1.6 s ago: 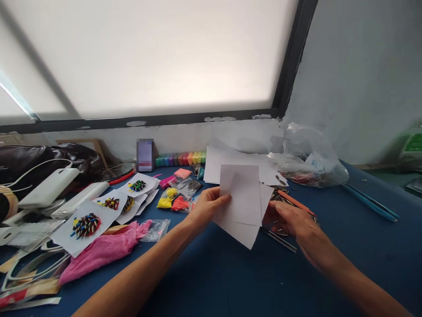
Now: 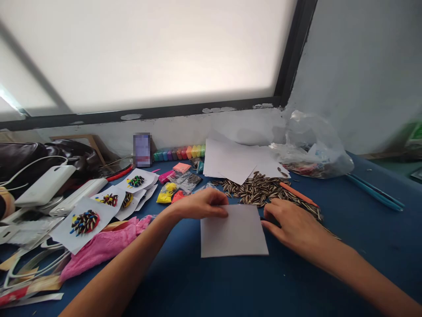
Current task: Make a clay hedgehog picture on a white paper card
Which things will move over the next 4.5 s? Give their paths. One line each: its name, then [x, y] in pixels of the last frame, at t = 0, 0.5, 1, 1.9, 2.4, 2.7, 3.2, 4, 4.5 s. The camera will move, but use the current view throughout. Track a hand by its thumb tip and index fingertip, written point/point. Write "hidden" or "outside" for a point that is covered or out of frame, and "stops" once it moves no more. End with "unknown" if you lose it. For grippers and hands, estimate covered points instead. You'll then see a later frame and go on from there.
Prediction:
white paper card for drawing: [233, 231] [249, 213] [241, 233] [243, 246] [243, 246] [243, 246] [243, 246] [243, 246] [248, 243]
black and clear pen: hidden [270, 200] [279, 199] [296, 198] [292, 187] [288, 198] [281, 214] [286, 204] [267, 210]
left hand: [227, 217]/[225, 217] [229, 209]/[234, 217] [247, 254]/[249, 224] [242, 255]/[251, 235] [241, 255]/[250, 235] unknown
right hand: [263, 219]/[267, 223] [279, 206]/[285, 214] [283, 219]/[292, 227] [298, 199]/[300, 205] [295, 194]/[291, 193] [280, 191]/[283, 196] [273, 218]/[278, 221] [277, 187]/[273, 212] [256, 201]/[249, 222]

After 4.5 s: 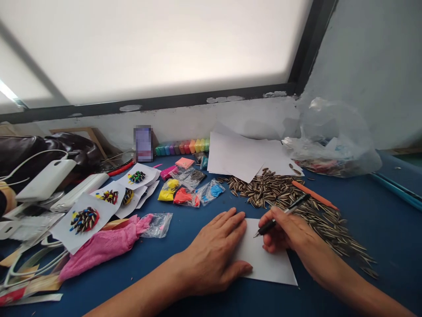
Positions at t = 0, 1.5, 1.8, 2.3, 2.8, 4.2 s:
black and clear pen: [282, 216] [254, 225] [254, 226] stops
left hand: [250, 270]/[249, 225] [238, 286]/[242, 216] unknown
right hand: [269, 205]/[259, 227] [235, 226]/[243, 242] [235, 227]/[243, 245] [235, 230]/[242, 245] [233, 232]/[239, 247] [237, 231]/[242, 244]

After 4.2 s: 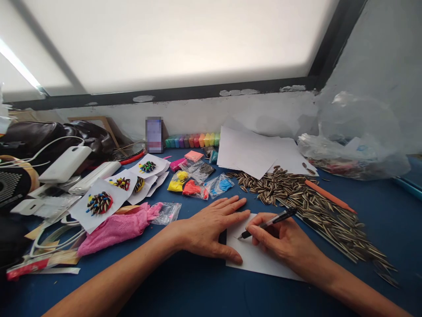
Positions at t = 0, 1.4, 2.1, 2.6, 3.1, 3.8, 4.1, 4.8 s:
black and clear pen: [268, 225] [276, 229] [274, 229] [276, 229] [278, 228] [279, 225] stops
right hand: [247, 226]/[252, 240] [253, 229]/[254, 241] [251, 230]/[251, 240] [253, 229]/[255, 242] [255, 228]/[256, 240] [256, 223]/[257, 236] [257, 222]/[258, 236] [258, 222]/[257, 232]

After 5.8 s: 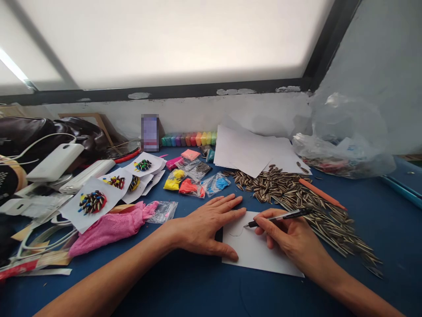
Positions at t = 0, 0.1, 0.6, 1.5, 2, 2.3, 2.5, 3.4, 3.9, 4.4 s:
black and clear pen: [278, 218] [278, 218] [278, 220] [284, 218] [293, 219] [303, 223] [311, 226] [331, 243] [334, 245] [272, 237]
right hand: [255, 215]/[254, 227] [256, 215]/[254, 228] [255, 216]/[253, 226] [259, 214]/[257, 225] [268, 214]/[266, 226] [275, 217]/[273, 228] [282, 220]/[280, 231] [293, 233]/[293, 249] [296, 238]/[295, 253] [246, 235]/[243, 242]

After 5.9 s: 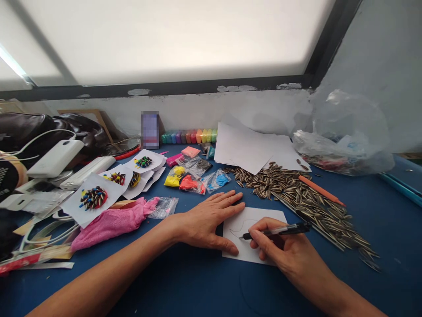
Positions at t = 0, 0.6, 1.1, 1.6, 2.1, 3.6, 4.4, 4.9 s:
black and clear pen: [275, 232] [296, 235] [307, 231] [313, 226] [315, 222] [311, 239] [299, 240] [292, 240]
right hand: [249, 228]/[251, 245] [267, 230]/[269, 247] [278, 231]/[284, 249] [286, 227]/[294, 244] [291, 223]/[297, 240] [277, 229]/[273, 243] [266, 231]/[263, 244] [262, 231]/[257, 233]

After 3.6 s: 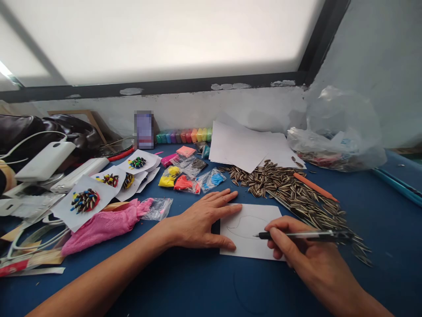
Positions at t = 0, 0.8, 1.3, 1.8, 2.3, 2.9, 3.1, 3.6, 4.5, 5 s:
black and clear pen: [303, 236] [291, 237] [285, 238] [279, 238] [281, 236] [282, 236] [283, 239] [283, 244] [294, 247] [294, 247]
right hand: [269, 227]/[266, 241] [259, 230]/[256, 242] [255, 229]/[251, 231] [252, 230]/[247, 230] [253, 228]/[250, 232] [254, 229]/[251, 234] [254, 229]/[251, 236] [254, 234]/[252, 248] [262, 237]/[259, 249] [262, 237]/[259, 248]

